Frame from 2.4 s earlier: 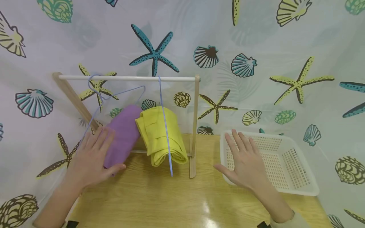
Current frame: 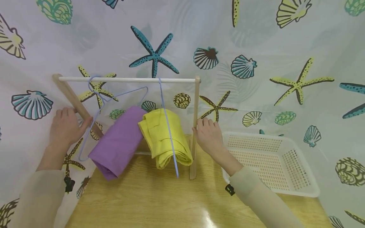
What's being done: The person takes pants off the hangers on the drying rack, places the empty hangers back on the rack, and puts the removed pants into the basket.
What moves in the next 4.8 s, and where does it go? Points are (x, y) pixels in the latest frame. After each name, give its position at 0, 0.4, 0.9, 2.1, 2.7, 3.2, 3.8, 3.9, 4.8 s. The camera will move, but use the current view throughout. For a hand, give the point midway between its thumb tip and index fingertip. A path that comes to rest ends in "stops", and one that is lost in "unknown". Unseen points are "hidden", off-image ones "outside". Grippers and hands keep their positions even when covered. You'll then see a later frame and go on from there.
wooden drying rack: (129, 80) (130, 80) (131, 80) (137, 81) (142, 81) (148, 82) (155, 82) (156, 82) (161, 81)
folded yellow pants: (164, 137) (164, 137) (165, 138) (170, 139) (174, 139) (179, 140) (184, 140) (185, 140) (188, 139)
light blue hanger: (165, 115) (165, 115) (168, 115) (174, 116) (179, 115) (186, 116) (192, 116) (193, 116) (197, 115)
folded purple pants: (117, 142) (117, 142) (117, 144) (122, 145) (126, 146) (132, 150) (138, 151) (140, 151) (144, 152)
light blue hanger: (104, 103) (104, 103) (106, 103) (112, 103) (116, 103) (122, 106) (127, 106) (128, 106) (133, 105)
left hand: (89, 115) (89, 115) (89, 116) (91, 118) (95, 118) (99, 119) (104, 120) (105, 120) (109, 120)
right hand: (198, 126) (198, 127) (199, 127) (204, 127) (209, 127) (213, 129) (219, 129) (219, 128) (223, 128)

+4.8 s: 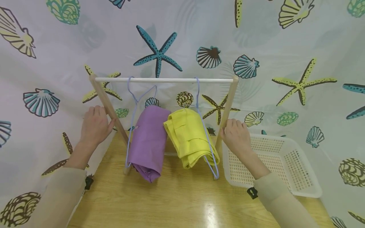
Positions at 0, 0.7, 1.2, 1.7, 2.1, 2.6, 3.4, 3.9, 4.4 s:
folded yellow pants: (190, 137) (190, 137) (190, 137) (190, 137) (190, 137) (190, 137) (190, 137) (181, 126) (181, 128)
left hand: (114, 117) (113, 117) (114, 115) (128, 111) (152, 119) (185, 130) (208, 131) (213, 129) (211, 133)

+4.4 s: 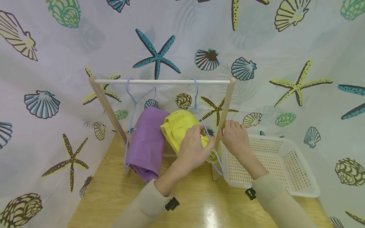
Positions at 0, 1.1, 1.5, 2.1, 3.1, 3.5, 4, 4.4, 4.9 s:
folded yellow pants: (180, 129) (187, 128) (194, 134) (195, 135) (197, 137) (195, 136) (197, 133) (194, 133) (191, 133)
light blue hanger: (200, 115) (192, 115) (190, 114) (188, 113) (189, 112) (188, 111) (187, 108) (184, 107) (180, 110)
left hand: (210, 134) (193, 143) (186, 140) (178, 139) (176, 137) (175, 137) (174, 136) (170, 138) (166, 144)

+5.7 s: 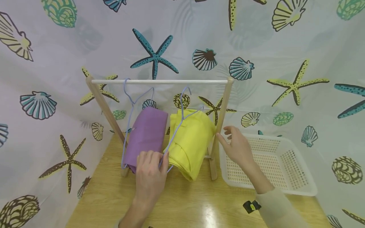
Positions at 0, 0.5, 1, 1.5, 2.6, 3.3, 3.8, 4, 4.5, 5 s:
folded yellow pants: (192, 143) (191, 146) (190, 147) (190, 148) (189, 148) (190, 148) (190, 146) (190, 146) (191, 149) (197, 152)
light blue hanger: (181, 122) (181, 125) (182, 127) (183, 128) (181, 128) (179, 127) (174, 125) stops
left hand: (167, 155) (167, 159) (167, 162) (169, 164) (167, 165) (166, 164) stops
right hand: (220, 131) (226, 138) (222, 148) (211, 151) (203, 139) (203, 136) (204, 131) (204, 131) (205, 132) (213, 137)

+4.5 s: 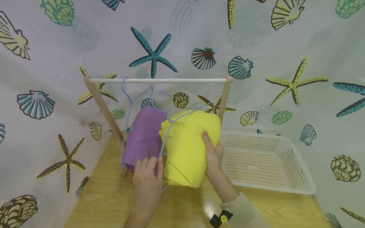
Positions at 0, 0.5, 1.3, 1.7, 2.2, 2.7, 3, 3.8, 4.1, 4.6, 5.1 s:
folded yellow pants: (190, 148) (196, 152) (202, 146) (204, 146) (204, 149) (208, 143) (212, 138) (217, 137) (213, 136) (205, 135) (207, 137)
light blue hanger: (172, 124) (171, 125) (165, 125) (163, 125) (165, 126) (164, 127) (164, 129) (165, 132) stops
right hand: (204, 131) (212, 136) (222, 131) (224, 131) (222, 140) (227, 134) (233, 127) (239, 119) (235, 117) (227, 115) (229, 117)

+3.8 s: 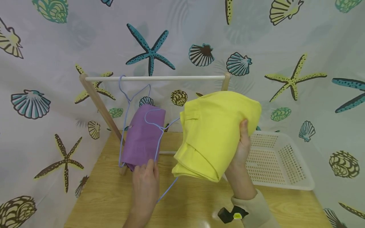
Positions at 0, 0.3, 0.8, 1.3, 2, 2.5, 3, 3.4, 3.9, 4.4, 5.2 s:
folded yellow pants: (215, 135) (212, 134) (204, 133) (206, 135) (219, 143) (228, 153) (239, 158) (253, 159) (264, 149) (263, 143) (254, 139)
right hand: (237, 116) (233, 114) (225, 113) (227, 115) (237, 120) (243, 129) (252, 134) (266, 135) (275, 129) (273, 123) (265, 121)

